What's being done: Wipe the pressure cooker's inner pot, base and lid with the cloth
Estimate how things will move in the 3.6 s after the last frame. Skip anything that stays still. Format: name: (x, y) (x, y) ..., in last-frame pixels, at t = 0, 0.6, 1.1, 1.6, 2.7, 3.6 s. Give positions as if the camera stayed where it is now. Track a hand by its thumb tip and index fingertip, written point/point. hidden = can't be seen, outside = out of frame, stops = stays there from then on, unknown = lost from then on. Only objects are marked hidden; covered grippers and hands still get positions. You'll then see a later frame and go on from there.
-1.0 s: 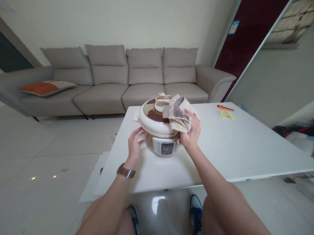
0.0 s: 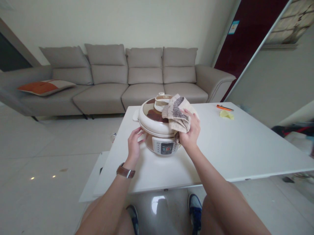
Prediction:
beige patterned cloth: (180, 114) (197, 111) (197, 111) (200, 120) (195, 126) (194, 115)
right hand: (179, 125)/(177, 115) (195, 116)/(192, 115) (197, 115)/(194, 113) (204, 119)/(201, 118) (199, 123)/(195, 120) (189, 123)/(187, 118)

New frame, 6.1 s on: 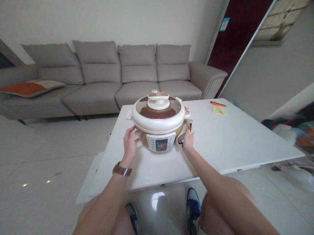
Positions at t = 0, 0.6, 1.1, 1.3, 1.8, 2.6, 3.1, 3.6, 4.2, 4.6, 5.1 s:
beige patterned cloth: (185, 130) (185, 130) (183, 134) (182, 132) (161, 133) (155, 115) (159, 121) (148, 145) (157, 154) (172, 133) (169, 133)
left hand: (137, 132)/(137, 127) (137, 132)/(136, 127) (138, 132)/(137, 127) (137, 132)/(137, 127) (137, 132)/(137, 127) (137, 132)/(137, 127) (137, 132)/(137, 128) (131, 131)/(134, 128) stops
right hand: (187, 127)/(183, 127) (188, 129)/(186, 125) (182, 137)/(179, 134) (176, 141)/(175, 133) (160, 149)/(155, 144) (153, 117)/(153, 120) (159, 134)/(158, 133) (153, 156)/(144, 154) (166, 157)/(159, 157) (177, 141)/(173, 132) (166, 147)/(164, 133)

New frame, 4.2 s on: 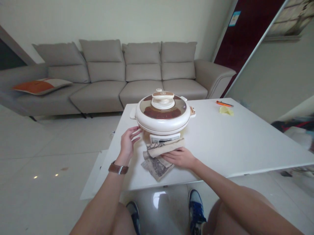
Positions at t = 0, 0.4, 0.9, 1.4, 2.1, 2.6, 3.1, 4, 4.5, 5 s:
beige patterned cloth: (160, 155) (177, 134) (173, 134) (158, 151) (167, 158) (184, 149) (195, 128) (192, 135) (193, 134) (196, 132)
right hand: (169, 159)/(162, 158) (182, 143)/(177, 134) (170, 149)/(168, 134) (164, 160)/(154, 157) (175, 161)/(169, 161) (190, 152)/(184, 147) (197, 131)/(192, 126) (193, 137)/(190, 131) (187, 143)/(183, 139) (196, 132)/(193, 130)

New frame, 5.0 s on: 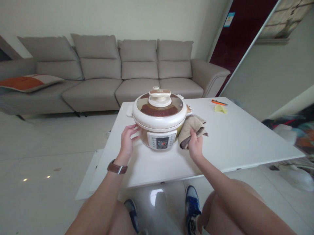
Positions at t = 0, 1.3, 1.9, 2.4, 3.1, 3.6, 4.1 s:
beige patterned cloth: (191, 129) (191, 124) (190, 125) (186, 133) (189, 128) (191, 124) (186, 115)
right hand: (192, 129)/(189, 127) (181, 134)/(178, 129) (184, 134)/(182, 127) (185, 132)/(184, 132) unknown

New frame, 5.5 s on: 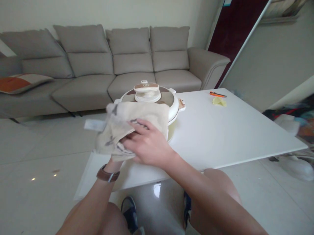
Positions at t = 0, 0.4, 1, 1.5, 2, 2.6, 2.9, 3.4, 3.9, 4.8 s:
beige patterned cloth: (132, 128) (127, 120) (222, 60) (163, 104) (143, 147) (156, 155) (169, 151) (194, 125) (185, 134) (167, 155)
right hand: (131, 145)/(123, 139) (135, 135)/(126, 126) (216, 83)/(210, 73) (162, 120)/(160, 113) (151, 153)/(140, 150) (167, 155)/(155, 155) (179, 151)/(168, 150) (198, 129)/(195, 128) unknown

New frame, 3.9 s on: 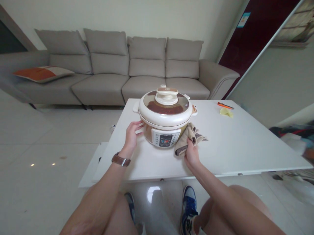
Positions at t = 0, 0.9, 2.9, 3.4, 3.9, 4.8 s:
beige patterned cloth: (192, 138) (174, 155) (173, 152) (163, 152) (103, 88) (138, 96)
left hand: (139, 125)/(140, 124) (141, 126)/(140, 125) (149, 132)/(162, 138) (148, 133)/(157, 134) (111, 98)/(118, 97) (143, 104)/(146, 102)

